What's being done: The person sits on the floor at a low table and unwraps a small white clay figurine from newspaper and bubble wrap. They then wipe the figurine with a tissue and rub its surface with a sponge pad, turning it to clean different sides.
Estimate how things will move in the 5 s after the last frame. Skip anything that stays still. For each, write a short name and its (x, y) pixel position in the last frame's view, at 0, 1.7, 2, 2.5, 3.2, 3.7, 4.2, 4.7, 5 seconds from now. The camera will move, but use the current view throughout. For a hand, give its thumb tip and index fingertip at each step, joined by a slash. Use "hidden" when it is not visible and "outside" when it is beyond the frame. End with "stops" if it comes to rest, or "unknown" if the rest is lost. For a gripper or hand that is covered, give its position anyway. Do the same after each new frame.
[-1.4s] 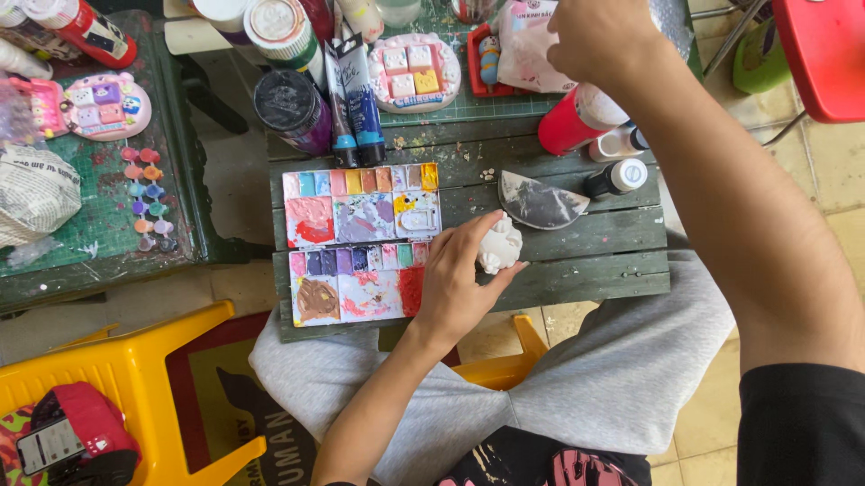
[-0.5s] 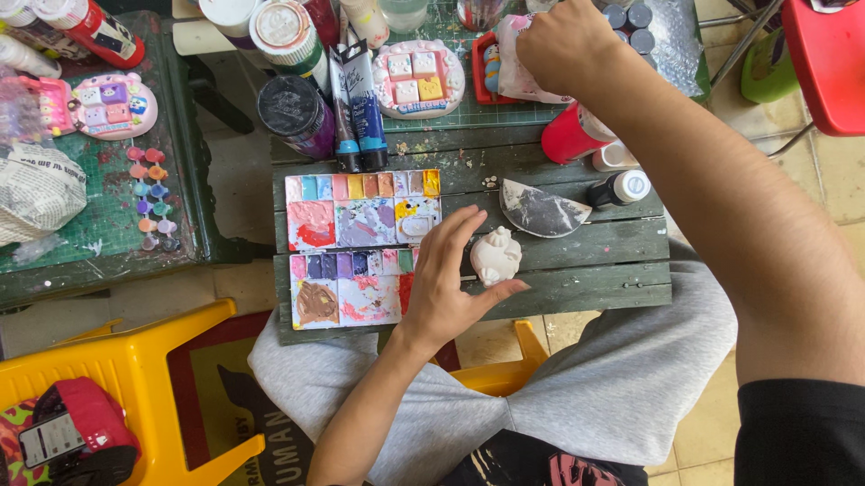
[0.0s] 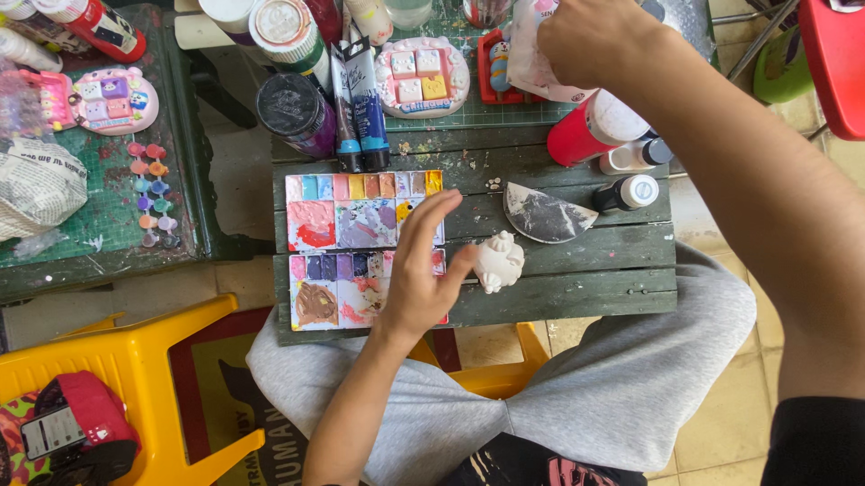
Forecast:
white clay figurine: (499, 261) (499, 261) (499, 269) (500, 283) (509, 284) (515, 302) (518, 315) (496, 291) (488, 286)
white tissue: hidden hidden (516, 250) (530, 267) (606, 280) (553, 347) (560, 349) (589, 253) (570, 269)
white and pink tissue pack: (543, 57) (560, 67) (567, 84) (567, 84) hidden hidden hidden hidden hidden
left hand: (482, 248)/(456, 196) (500, 111)/(489, 88) (476, 197)/(483, 179) (537, 322)/(510, 235) (535, 319)/(505, 246) (527, 345)/(513, 266) (525, 363)/(519, 278) (476, 290)/(515, 256) (457, 269)/(514, 251)

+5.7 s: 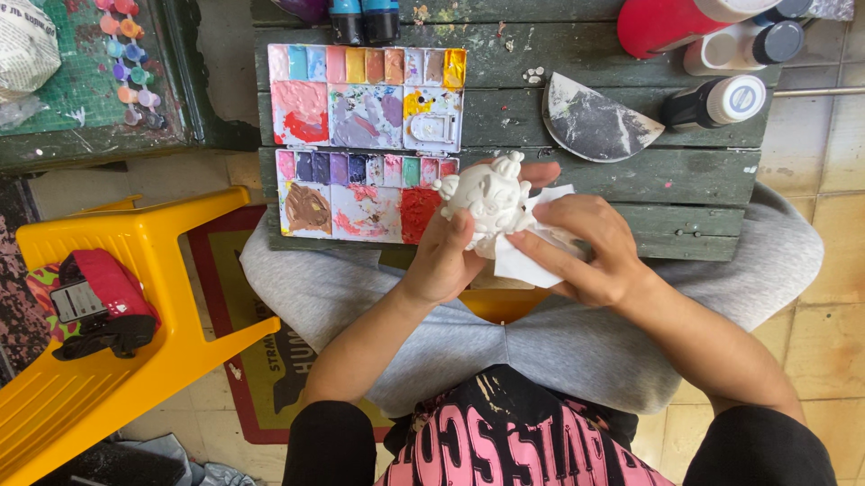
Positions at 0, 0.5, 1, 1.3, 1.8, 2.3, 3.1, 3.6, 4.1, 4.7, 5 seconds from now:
white clay figurine: (487, 201) (477, 205) (480, 204) (472, 197) (467, 202) (483, 205) (482, 199) (481, 195) (474, 204) (488, 197) (470, 190)
white tissue: (532, 250) (527, 251) (538, 252) (527, 248) (558, 225) (559, 242) (559, 228) (566, 208) (571, 226) (556, 233) (565, 221)
left hand: (461, 215)/(512, 157) (481, 218)/(480, 170) (485, 230)/(481, 162) (488, 227)/(472, 163) (486, 242)/(460, 170) (499, 249)/(478, 166) (499, 236)/(479, 158) (500, 231)/(472, 153) (488, 249)/(469, 162) (447, 186)/(512, 168) (415, 175)/(484, 159)
right hand: (529, 254)/(522, 236) (537, 256)/(517, 225) (551, 247)/(527, 224) (550, 259)/(510, 237) (552, 228)/(564, 192) (521, 242)/(526, 225) (522, 235)/(522, 219) (534, 211)/(538, 198) (548, 216)/(549, 204) (529, 230)/(533, 214) (545, 212)/(557, 200)

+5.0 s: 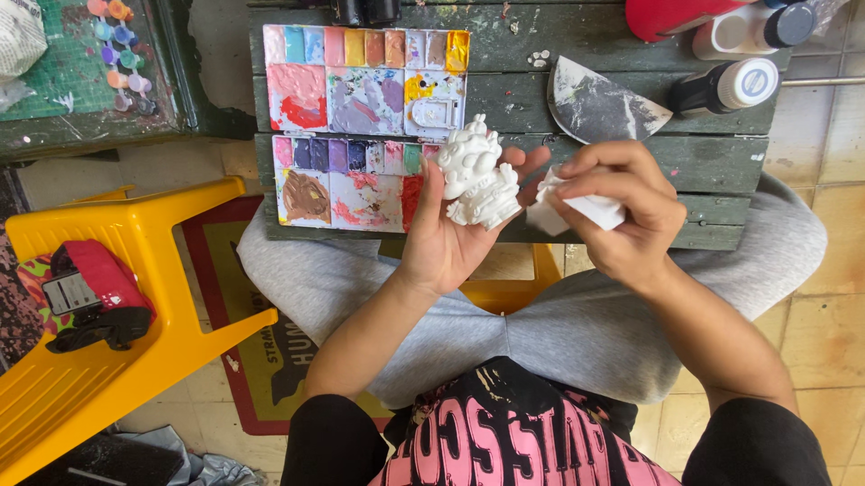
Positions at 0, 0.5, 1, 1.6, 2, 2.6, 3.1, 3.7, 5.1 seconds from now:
white clay figurine: (476, 175) (487, 180) (486, 182) (459, 199) (462, 238) (471, 229) (484, 244) (484, 236) (821, 220)
white tissue: (573, 207) (542, 203) (528, 219) (514, 211) (505, 221) (514, 234) (565, 243) (540, 244) (863, 249)
bubble wrap sheet: (830, 16) (830, 16) (830, 16) (830, 16) hidden hidden hidden hidden (823, 81)
left hand: (420, 159)/(491, 143) (454, 187)/(508, 160) (442, 184)/(508, 164) (408, 164)/(481, 176) (428, 227)/(478, 226) (458, 234)/(496, 228) (476, 247)/(515, 211) (485, 239)/(538, 165) (841, 253)/(828, 196)
right hand: (552, 197)/(566, 185) (541, 225)/(549, 220) (531, 236)/(561, 242) (532, 234)/(536, 227) (531, 242)/(519, 236) (526, 256)/(516, 255) (535, 239)/(544, 227) (526, 251)/(521, 210) (798, 97)/(795, 90)

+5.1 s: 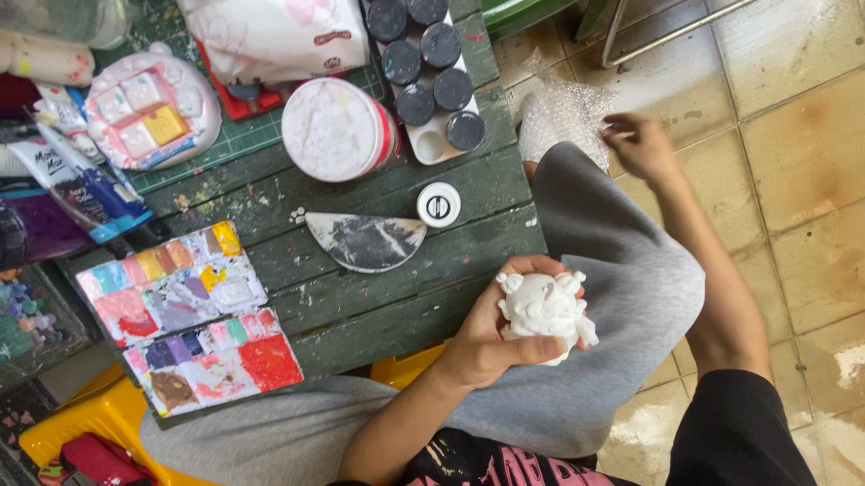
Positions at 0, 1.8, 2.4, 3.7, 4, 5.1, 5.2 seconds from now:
white clay figurine: (543, 309) (424, 325) (315, 386) (299, 378) (301, 367) (317, 412) (320, 434)
white tissue: (585, 331) hidden hidden (267, 410) (274, 385) (302, 440) (299, 429)
left hand: (552, 351)/(558, 271) (444, 365)/(435, 290) (343, 409)/(310, 328) (297, 412)/(275, 394) (278, 378)/(269, 344) (313, 443)/(289, 439) (309, 433)/(284, 430)
right hand: (586, 119)/(589, 106) (452, 24)/outside (351, 444)/(312, 381) (337, 390)/(290, 381) (332, 383)/(291, 379) (321, 457)/(318, 365) (318, 460)/(316, 389)

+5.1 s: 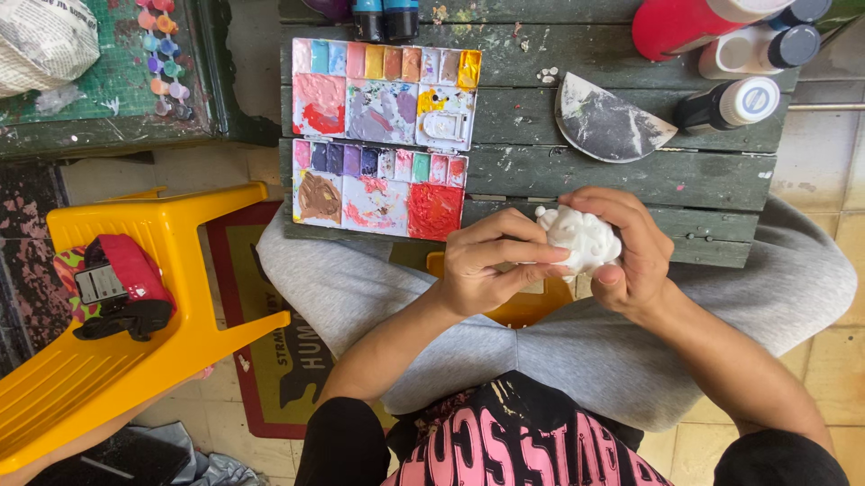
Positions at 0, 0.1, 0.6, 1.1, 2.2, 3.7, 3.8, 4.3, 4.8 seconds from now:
white clay figurine: (584, 239) (565, 265) (593, 247) (611, 251) (609, 238) (575, 291) (578, 291) (578, 320) (569, 374)
white tissue: (560, 259) (561, 247) (562, 221) (558, 240) (557, 249) (540, 301) (543, 300) (545, 328) (549, 359)
left hand: (558, 269)/(560, 249) (557, 259)/(557, 239) (539, 237)/(539, 219) (548, 239)/(561, 215) (554, 241)/(552, 233) (547, 301)/(554, 274) (554, 302)/(560, 275) (551, 320)/(567, 301) (547, 359)/(564, 340)
right hand: (600, 272)/(582, 202) (575, 280)/(560, 227) (637, 229)/(604, 208) (716, 236)/(603, 205) (627, 263)/(610, 194) (558, 354)/(550, 279) (559, 350)/(553, 278) (568, 375)/(551, 321) (594, 405)/(550, 364)

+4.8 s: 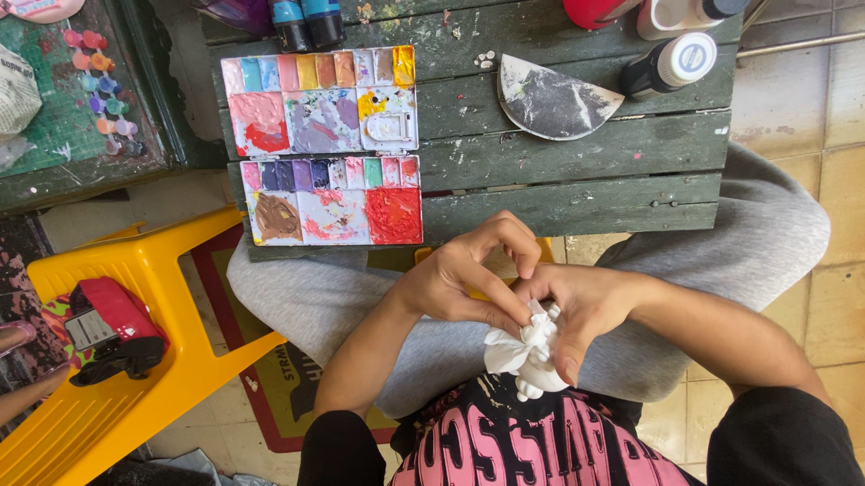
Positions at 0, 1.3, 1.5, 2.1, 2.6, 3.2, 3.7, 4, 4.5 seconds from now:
white clay figurine: (543, 356) (563, 272) (559, 280) (524, 209) (505, 222) (517, 208) (495, 225) (487, 222) (473, 223)
white tissue: (512, 347) (535, 277) (502, 235) (541, 244) (540, 249) (603, 192) (525, 229) (530, 226) (511, 234)
left hand: (512, 346)/(524, 325) (532, 284)/(537, 264) (501, 243)/(500, 221) (531, 247)/(532, 236) (515, 229)/(519, 200) (479, 203)/(502, 169) (506, 226)/(505, 192) (511, 241)/(509, 206) (487, 235)/(468, 178)
right hand: (568, 386)/(526, 349) (540, 331)/(530, 263) (548, 340)/(529, 252) (515, 247)/(537, 167) (504, 245)/(504, 201) (578, 192)/(610, 168) (544, 228)/(540, 214) (546, 228)/(540, 212) (535, 238)/(528, 221)

